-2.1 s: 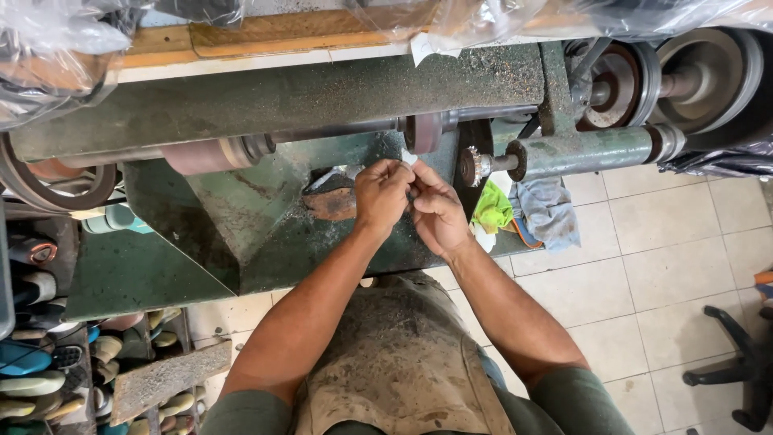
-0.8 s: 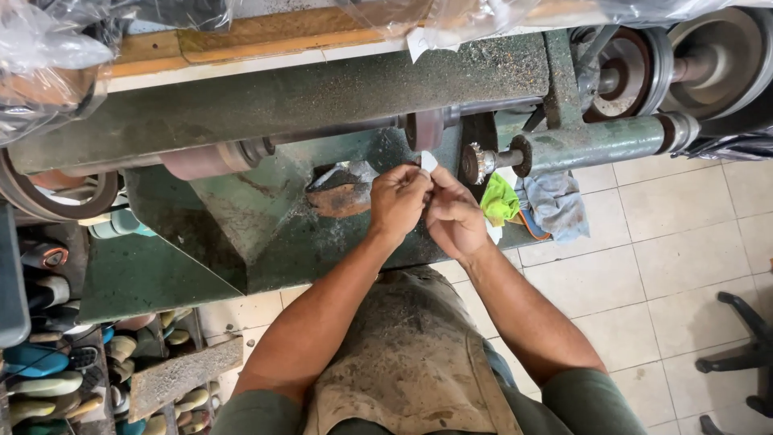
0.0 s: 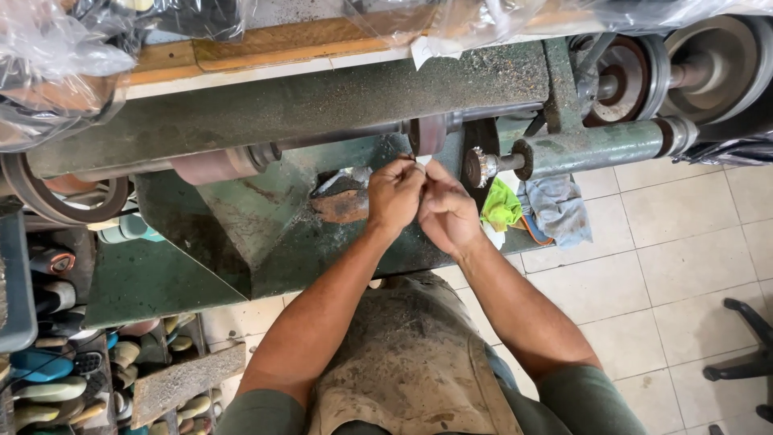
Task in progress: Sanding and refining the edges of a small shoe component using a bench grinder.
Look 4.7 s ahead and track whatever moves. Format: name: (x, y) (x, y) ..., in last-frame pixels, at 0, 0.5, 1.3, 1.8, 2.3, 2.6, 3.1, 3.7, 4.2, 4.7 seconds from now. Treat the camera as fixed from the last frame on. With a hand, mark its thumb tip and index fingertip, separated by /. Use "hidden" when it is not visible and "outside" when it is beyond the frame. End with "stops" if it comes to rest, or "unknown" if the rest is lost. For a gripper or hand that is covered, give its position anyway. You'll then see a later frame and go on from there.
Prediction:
small white triangular shoe piece: (423, 161) (418, 157) (419, 186) (411, 156) (423, 181) (417, 180) (425, 161) stops
left hand: (420, 169)/(428, 173) (417, 162)/(424, 167) (412, 189)/(414, 194) (416, 161)/(424, 169) (425, 198)/(431, 205) (415, 184)/(413, 185) (437, 199)/(432, 155) (437, 197)/(425, 147) (444, 195)/(433, 165) (443, 211)/(418, 152)
right hand: (429, 206)/(408, 150) (437, 190)/(414, 158) (421, 185)/(423, 189) (436, 185)/(414, 159) (425, 181)/(420, 185) (425, 187)/(426, 188) (434, 163)/(429, 170) (427, 162)/(421, 171) (429, 160)/(426, 171) (426, 169)/(422, 179)

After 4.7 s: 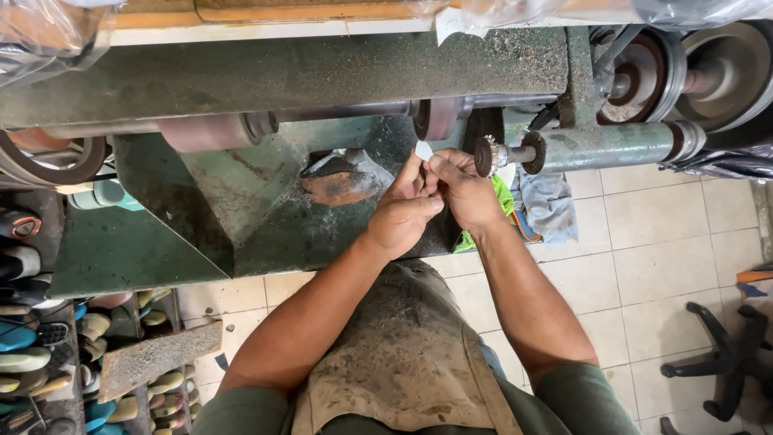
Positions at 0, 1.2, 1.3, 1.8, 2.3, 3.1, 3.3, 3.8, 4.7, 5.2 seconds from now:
small white triangular shoe piece: (424, 151) (416, 148) (415, 144) (415, 145) (433, 155) (425, 161) (423, 163) (418, 165) (417, 147) (422, 152)
left hand: (445, 202)/(423, 140) (407, 150)/(413, 155) (408, 148)/(415, 151) (412, 148)/(420, 150) (428, 166)/(432, 170) (455, 188)/(444, 154) (420, 167)/(425, 164) (412, 161)/(412, 179) (432, 186)/(430, 141) (436, 198)/(429, 143)
right hand: (430, 158)/(425, 168) (443, 172)/(414, 154) (442, 177)/(414, 149) (437, 183)/(410, 143) (442, 159)/(435, 168) (438, 142)/(432, 148) (424, 175)/(416, 181) (426, 171)/(417, 180) (425, 153)/(416, 158) (426, 156)/(418, 164)

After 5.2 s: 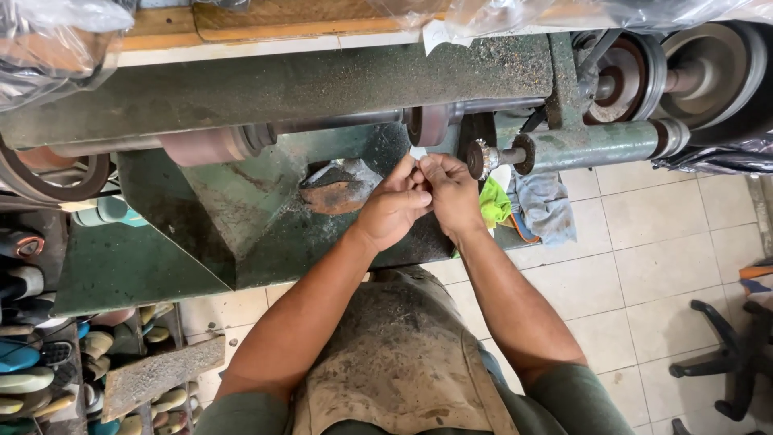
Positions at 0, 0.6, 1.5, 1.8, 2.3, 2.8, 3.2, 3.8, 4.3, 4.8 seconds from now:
small white triangular shoe piece: (418, 153) (416, 157) (417, 178) (418, 155) (415, 148) (412, 146) (424, 160) (421, 150) (424, 152) (426, 165)
left hand: (433, 198)/(425, 144) (429, 209)/(421, 149) (408, 179)/(412, 176) (410, 154)/(414, 160) (415, 157)/(418, 156) (412, 151)/(415, 151) (421, 175)/(423, 174) (417, 165)/(420, 165) (421, 164)/(426, 167) (415, 173)/(419, 164)
right hand: (422, 157)/(415, 165) (421, 168)/(413, 169) (424, 170)/(421, 173) (437, 168)/(410, 152) (432, 196)/(406, 147) (434, 188)/(410, 142) (442, 207)/(414, 150) (440, 199)/(411, 141) (433, 200)/(419, 145) (420, 175)/(424, 168)

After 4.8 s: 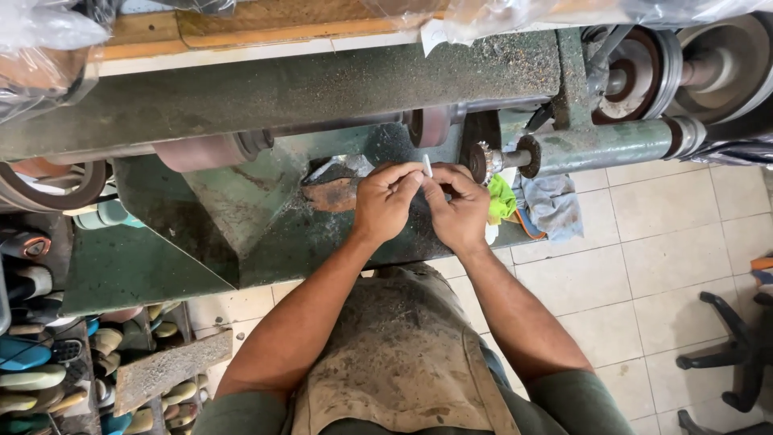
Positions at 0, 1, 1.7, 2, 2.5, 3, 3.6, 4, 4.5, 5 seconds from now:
small white triangular shoe piece: (428, 167) (417, 149) (420, 154) (422, 158) (418, 184) (414, 158) (411, 148) (427, 169) (423, 150) (427, 158)
left hand: (416, 175)/(420, 166) (410, 159)/(409, 150) (408, 167)/(413, 155) (407, 178)/(412, 163) (405, 171)/(407, 165) (407, 158)/(409, 171) (406, 144)/(409, 158) (423, 180)/(424, 182) (432, 175)/(417, 152) (440, 204)/(423, 161)
right hand: (421, 178)/(425, 170) (409, 156)/(413, 157) (409, 161)/(415, 156) (410, 172)/(419, 166) (423, 182)/(419, 171) (408, 205)/(413, 157) (407, 204)/(404, 158) (437, 177)/(428, 188) (432, 154)/(425, 162) (436, 168)/(428, 179)

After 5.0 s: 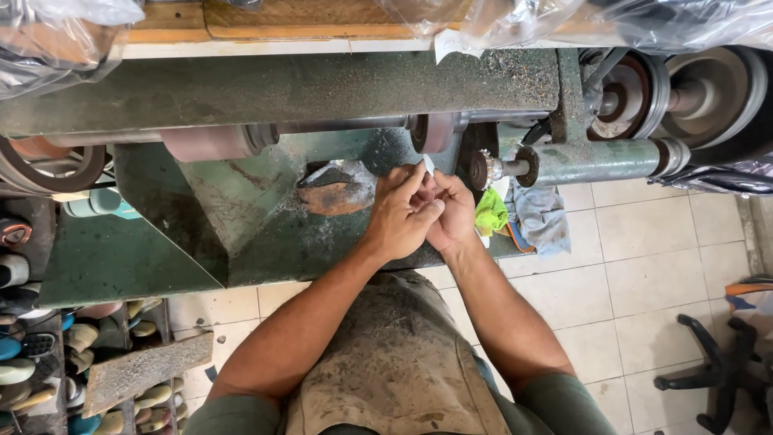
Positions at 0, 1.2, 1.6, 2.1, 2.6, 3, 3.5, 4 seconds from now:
small white triangular shoe piece: (429, 164) (427, 192) (426, 184) (432, 160) (432, 162) (427, 166) stops
left hand: (439, 209)/(424, 167) (377, 158)/(387, 181) (422, 181)/(421, 174) (445, 201)/(427, 162) (451, 214)/(426, 163) (441, 211)/(419, 162) (437, 213)/(418, 159) (443, 209)/(421, 162)
right hand: (436, 175)/(428, 185) (434, 193)/(435, 204) (423, 193)/(428, 179) (433, 165)/(437, 162) (433, 170)/(436, 163) (423, 176)/(429, 171) (416, 169)/(422, 167) (427, 167)/(429, 163)

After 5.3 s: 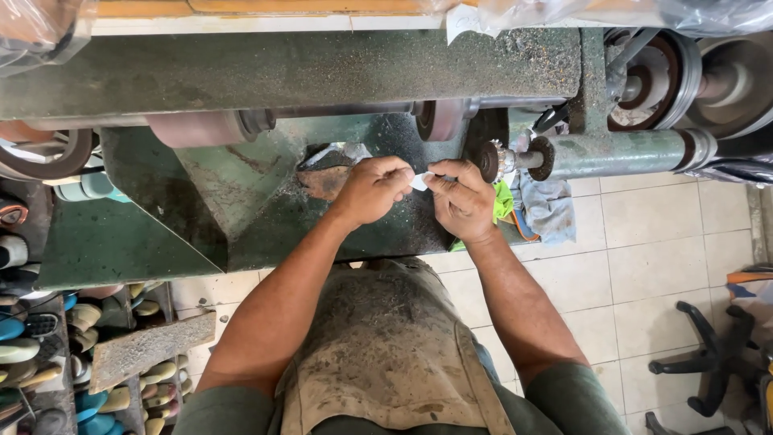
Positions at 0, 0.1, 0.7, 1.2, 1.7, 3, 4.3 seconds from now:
small white triangular shoe piece: (420, 181) (420, 168) (419, 140) (423, 142) (434, 160) (432, 143) (429, 159)
left hand: (408, 176)/(412, 178) (403, 163)/(409, 166) (410, 140)/(418, 142) (418, 142)/(424, 144) (422, 165)/(423, 164) (435, 171)/(428, 144) (422, 181)/(419, 158)
right hand: (431, 175)/(422, 178) (429, 169)/(435, 160) (436, 181)/(419, 148) (433, 185)/(419, 140) (441, 166)/(433, 174) (436, 142)/(433, 153) (435, 158)/(431, 175)

